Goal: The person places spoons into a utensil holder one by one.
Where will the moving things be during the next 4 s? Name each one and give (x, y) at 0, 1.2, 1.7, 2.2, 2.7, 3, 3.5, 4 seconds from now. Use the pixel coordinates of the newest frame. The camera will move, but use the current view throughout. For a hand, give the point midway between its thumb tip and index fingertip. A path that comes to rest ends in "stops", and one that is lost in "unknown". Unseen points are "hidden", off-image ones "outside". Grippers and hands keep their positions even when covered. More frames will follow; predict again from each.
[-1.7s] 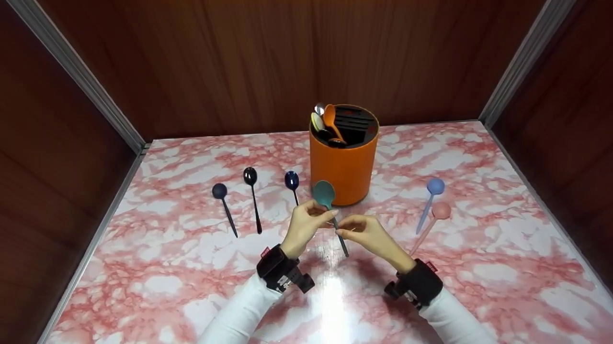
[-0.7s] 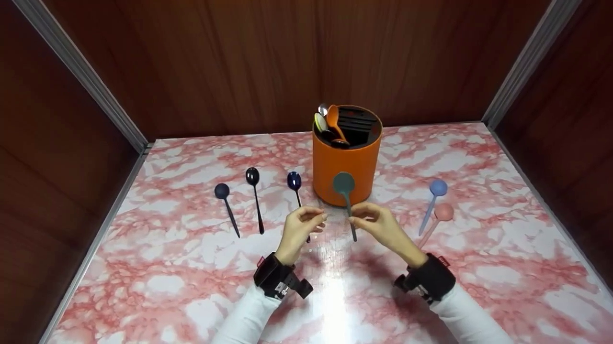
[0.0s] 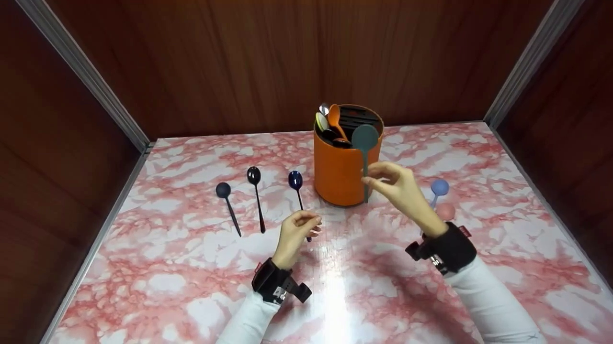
dark teal plastic spoon: (365, 161) (367, 97) (363, 99) (359, 106) (355, 115) (354, 117) (354, 137) (354, 137)
right hand: (369, 174) (371, 113) (366, 111) (363, 116) (360, 122) (361, 126) (360, 130) (365, 132)

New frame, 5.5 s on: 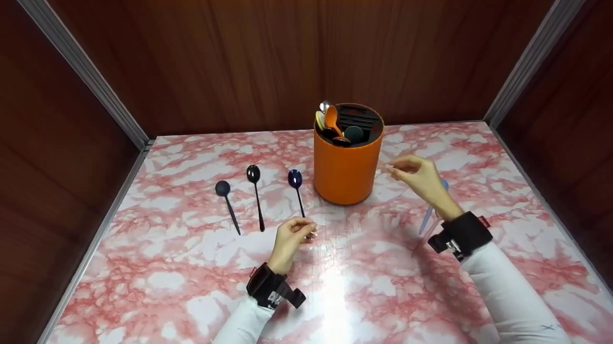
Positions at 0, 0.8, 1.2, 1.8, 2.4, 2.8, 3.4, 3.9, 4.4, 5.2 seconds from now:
pink plastic spoon: (428, 234) (428, 234) (428, 234) (428, 234) (430, 229) (430, 229) (434, 230) (436, 224) (441, 211) (428, 178)
right hand: (395, 164) (421, 183) (433, 194) (439, 210) (439, 218) (442, 221) (439, 221) (442, 211) (449, 195) (438, 161)

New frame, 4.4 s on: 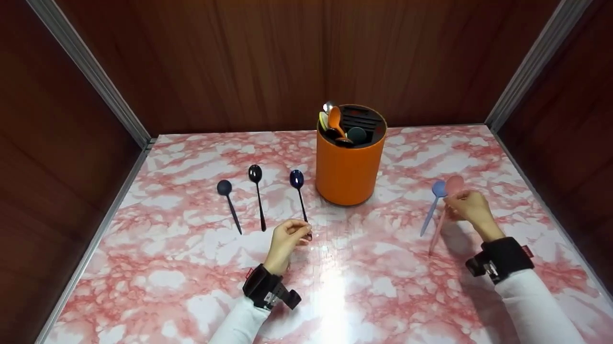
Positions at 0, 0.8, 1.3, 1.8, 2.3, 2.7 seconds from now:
pink plastic spoon: (444, 212) (434, 178) (426, 165) (417, 143) (405, 125) (398, 107)
right hand: (450, 197) (440, 163) (432, 151) (421, 130) (410, 114) (402, 98)

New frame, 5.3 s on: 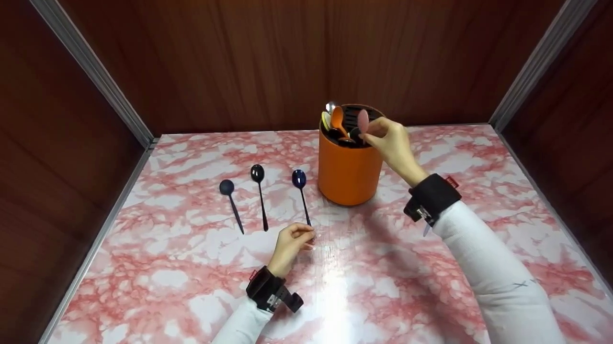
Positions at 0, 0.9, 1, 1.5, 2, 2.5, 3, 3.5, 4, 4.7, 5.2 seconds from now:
left hand: (319, 229) (321, 227) (320, 227) (318, 227) (315, 225) (312, 218) (307, 200) (306, 192) stops
right hand: (368, 130) (379, 146) (381, 148) (388, 174) (394, 195) (396, 206) (399, 212) (401, 214) (403, 215) (407, 216) (408, 218)

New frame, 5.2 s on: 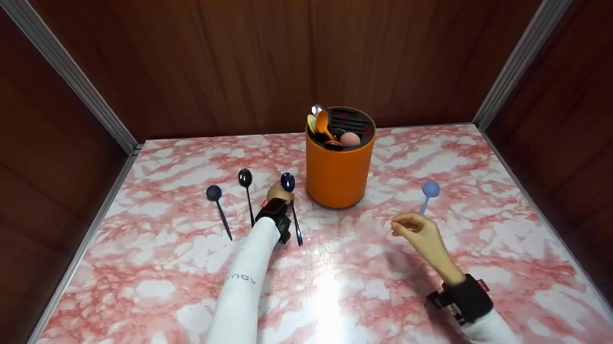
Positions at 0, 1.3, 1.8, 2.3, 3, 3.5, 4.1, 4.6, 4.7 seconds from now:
shiny blue metal spoon: (293, 207) (294, 212) (290, 213) (300, 216) (312, 222) (319, 225) (331, 224) stops
left hand: (295, 191) (301, 197) (297, 196) (305, 198) (322, 201) (330, 203) (337, 206) (342, 209) (342, 209)
right hand: (396, 219) (393, 221) (388, 222) (379, 223) (352, 228) (341, 235) stops

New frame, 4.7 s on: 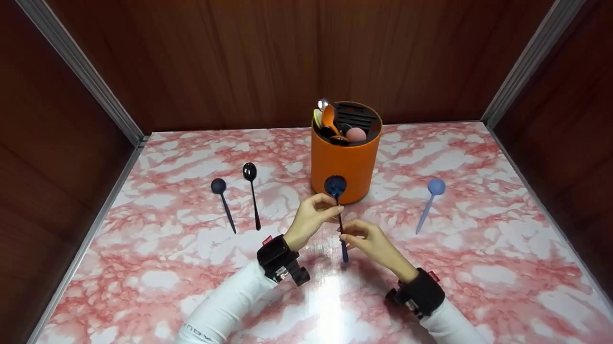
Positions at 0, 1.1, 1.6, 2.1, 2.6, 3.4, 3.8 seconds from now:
shiny blue metal spoon: (340, 218) (365, 188) (375, 163) (380, 138) (381, 113) (380, 78) hidden
left hand: (346, 204) (328, 226) (324, 235) (323, 243) (323, 251) (322, 253) unknown
right hand: (344, 231) (368, 202) (377, 179) (382, 156) (381, 134) (379, 101) unknown

